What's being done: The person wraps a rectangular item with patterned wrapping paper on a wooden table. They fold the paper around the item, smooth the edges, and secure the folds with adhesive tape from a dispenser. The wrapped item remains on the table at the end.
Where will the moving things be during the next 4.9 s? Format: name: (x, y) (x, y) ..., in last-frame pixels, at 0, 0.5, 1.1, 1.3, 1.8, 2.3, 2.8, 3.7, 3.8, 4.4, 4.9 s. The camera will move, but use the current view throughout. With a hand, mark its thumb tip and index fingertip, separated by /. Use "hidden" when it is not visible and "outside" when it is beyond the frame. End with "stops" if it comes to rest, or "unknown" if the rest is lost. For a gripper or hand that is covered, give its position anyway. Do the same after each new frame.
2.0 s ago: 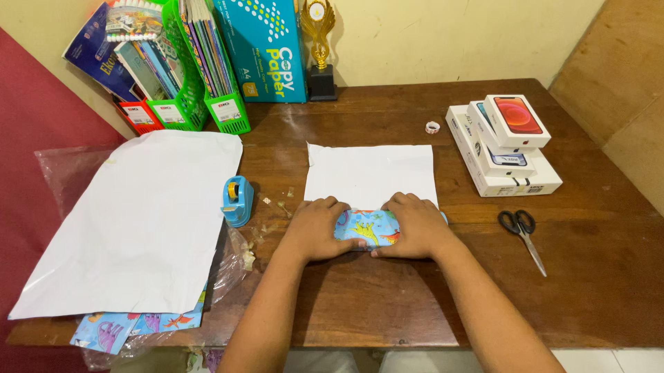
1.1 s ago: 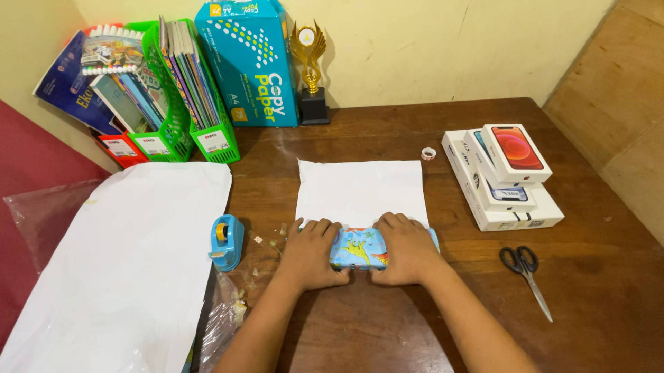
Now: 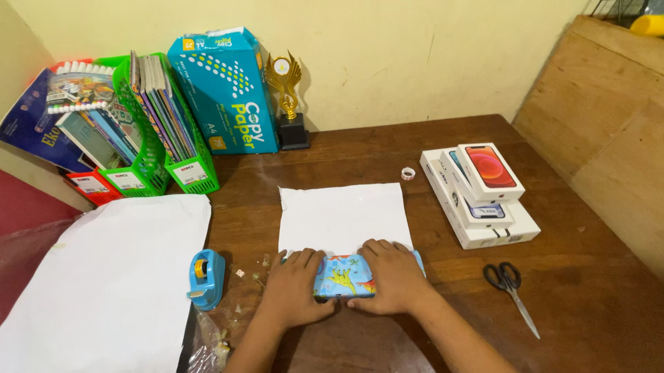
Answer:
item in blue dinosaur wrapping paper: (345, 269) (349, 270) (347, 271) (346, 272) (346, 273) (354, 271) (348, 264) (342, 246) stops
left hand: (331, 303)/(320, 256) (347, 305)/(327, 254) (348, 309)/(317, 254) (343, 312)/(320, 262) (332, 315)/(311, 261) (334, 313)/(310, 261) (336, 298)/(326, 246) (346, 280)/(317, 232) (344, 282)/(318, 236) (345, 283)/(322, 237) (345, 282)/(324, 235)
right hand: (353, 306)/(363, 256) (355, 309)/(362, 249) (356, 307)/(368, 255) (358, 309)/(367, 253) (364, 312)/(367, 253) (385, 305)/(383, 243) (371, 295)/(372, 249) (356, 277)/(364, 233) (356, 278)/(365, 233) (357, 279)/(365, 237) (357, 281)/(367, 238)

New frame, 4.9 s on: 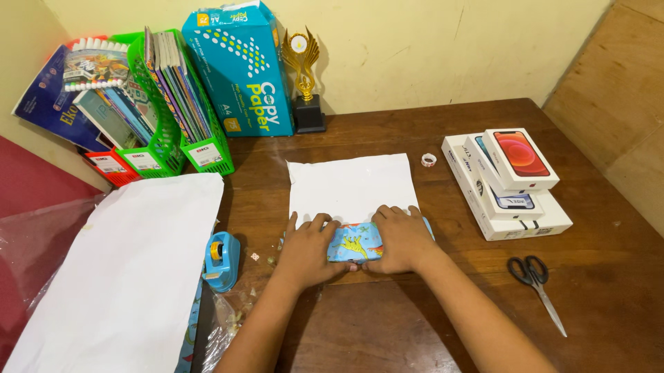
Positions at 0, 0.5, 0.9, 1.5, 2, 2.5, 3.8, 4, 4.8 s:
left hand: (356, 270)/(336, 222) (356, 270)/(337, 225) (347, 265)/(335, 223) (329, 248)/(339, 233) (351, 250)/(352, 222) (350, 248)/(351, 225) (296, 227)/(293, 214) (294, 225)/(294, 214) (357, 241)/(357, 219)
right hand: (369, 270)/(381, 226) (368, 270)/(363, 217) (369, 259)/(362, 235) (389, 259)/(382, 236) (391, 254)/(390, 240) (384, 252)/(390, 210) (356, 255)/(371, 233) (355, 255)/(371, 233) (368, 250)/(372, 231)

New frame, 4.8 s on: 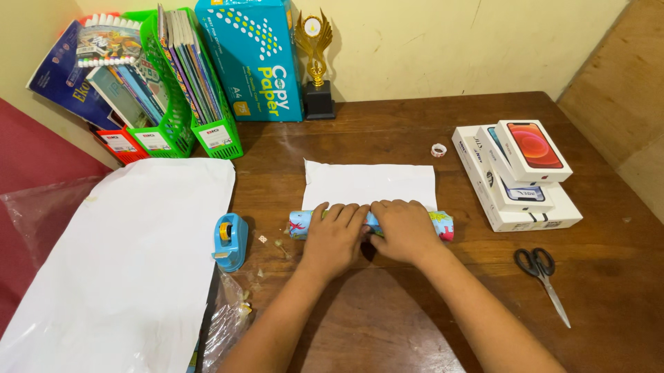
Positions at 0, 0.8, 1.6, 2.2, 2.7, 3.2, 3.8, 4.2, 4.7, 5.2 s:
left hand: (364, 227)/(365, 205) (364, 233)/(365, 217) (369, 229)/(364, 215) (359, 223)/(357, 211) (376, 247)/(358, 210) (378, 266)/(359, 209) (377, 263)/(358, 210) (379, 266)/(358, 209) (375, 262)/(351, 206) (350, 233)/(343, 203)
right hand: (375, 236)/(378, 218) (373, 244)/(382, 230) (370, 261)/(374, 215) (370, 249)/(373, 211) (370, 261)/(374, 210) (376, 254)/(374, 211) stops

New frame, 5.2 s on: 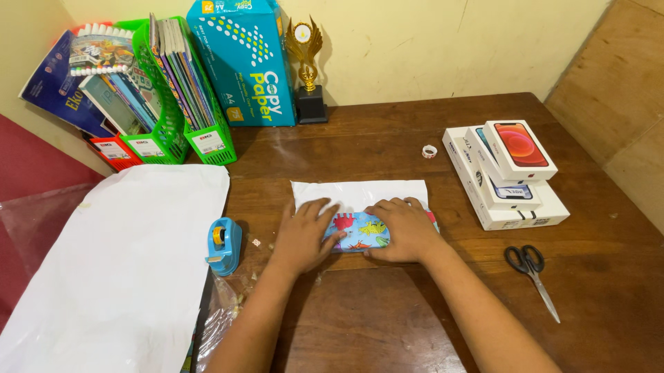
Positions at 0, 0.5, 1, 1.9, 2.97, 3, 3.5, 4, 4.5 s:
left hand: (345, 233)/(337, 204) (347, 240)/(354, 223) (351, 232)/(352, 226) (353, 233)/(350, 228) (345, 238)/(343, 234) (345, 238)/(343, 235) (334, 238)/(332, 231) (320, 234)/(317, 229) (302, 210)/(298, 206)
right hand: (369, 256)/(369, 213) (369, 228)/(371, 212) (373, 225)/(371, 214) (362, 203)/(367, 198) (361, 254)/(362, 224) (360, 254)/(361, 225) (359, 254)/(359, 224) (358, 254)/(369, 216) (362, 252)/(366, 216)

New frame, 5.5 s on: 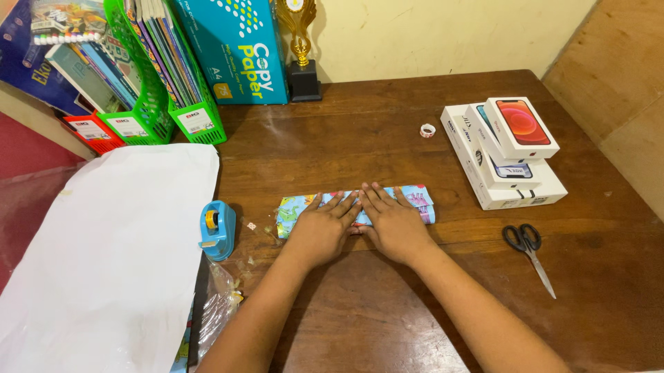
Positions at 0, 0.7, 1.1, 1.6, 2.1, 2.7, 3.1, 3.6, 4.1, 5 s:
item in blue dinosaur wrapping paper: (356, 210) (358, 200) (357, 199) (357, 200) (357, 201) (357, 200) (357, 201) (354, 200) (354, 202) (361, 193)
left hand: (359, 231)/(358, 201) (341, 222)/(339, 204) (341, 224)/(339, 207) (343, 223)/(345, 196) (344, 222)/(347, 204) (345, 222)/(346, 199) (345, 223)/(350, 198) (341, 220)/(348, 198) (348, 223)/(347, 207) (306, 199)/(303, 194)
right hand: (362, 228)/(364, 191) (360, 221)/(362, 195) (365, 221)/(362, 194) (368, 220)/(363, 195) (364, 222)/(362, 199) (365, 220)/(360, 190) (363, 222)/(359, 199) (361, 221)/(363, 194) (363, 224)/(361, 198) (331, 231)/(329, 221)

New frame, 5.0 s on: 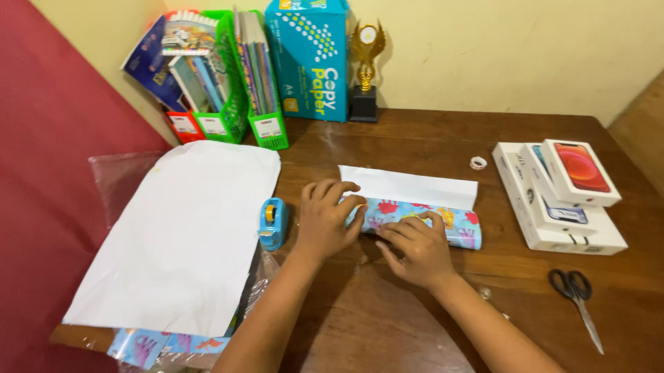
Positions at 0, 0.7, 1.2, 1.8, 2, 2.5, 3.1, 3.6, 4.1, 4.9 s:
piece of clear tape: hidden hidden hidden (256, 243) (254, 247) (259, 245) (263, 246) (300, 228) hidden hidden
left hand: (362, 208)/(361, 204) (255, 228)/(253, 231) (263, 223)/(261, 233) (256, 246)/(255, 253) (256, 248)/(254, 255) (260, 248)/(259, 255) (264, 254)/(263, 261) (288, 243)/(282, 244) (391, 214)/(382, 183) (396, 220)/(388, 191)
right hand: (380, 243)/(380, 233) (263, 247)/(269, 211) (267, 244)/(269, 218) (263, 243)/(255, 226) (259, 237)/(255, 228) (260, 242)/(260, 230) (265, 246)/(265, 232) (311, 221)/(311, 211) (404, 190)/(408, 164) (410, 217)/(410, 211)

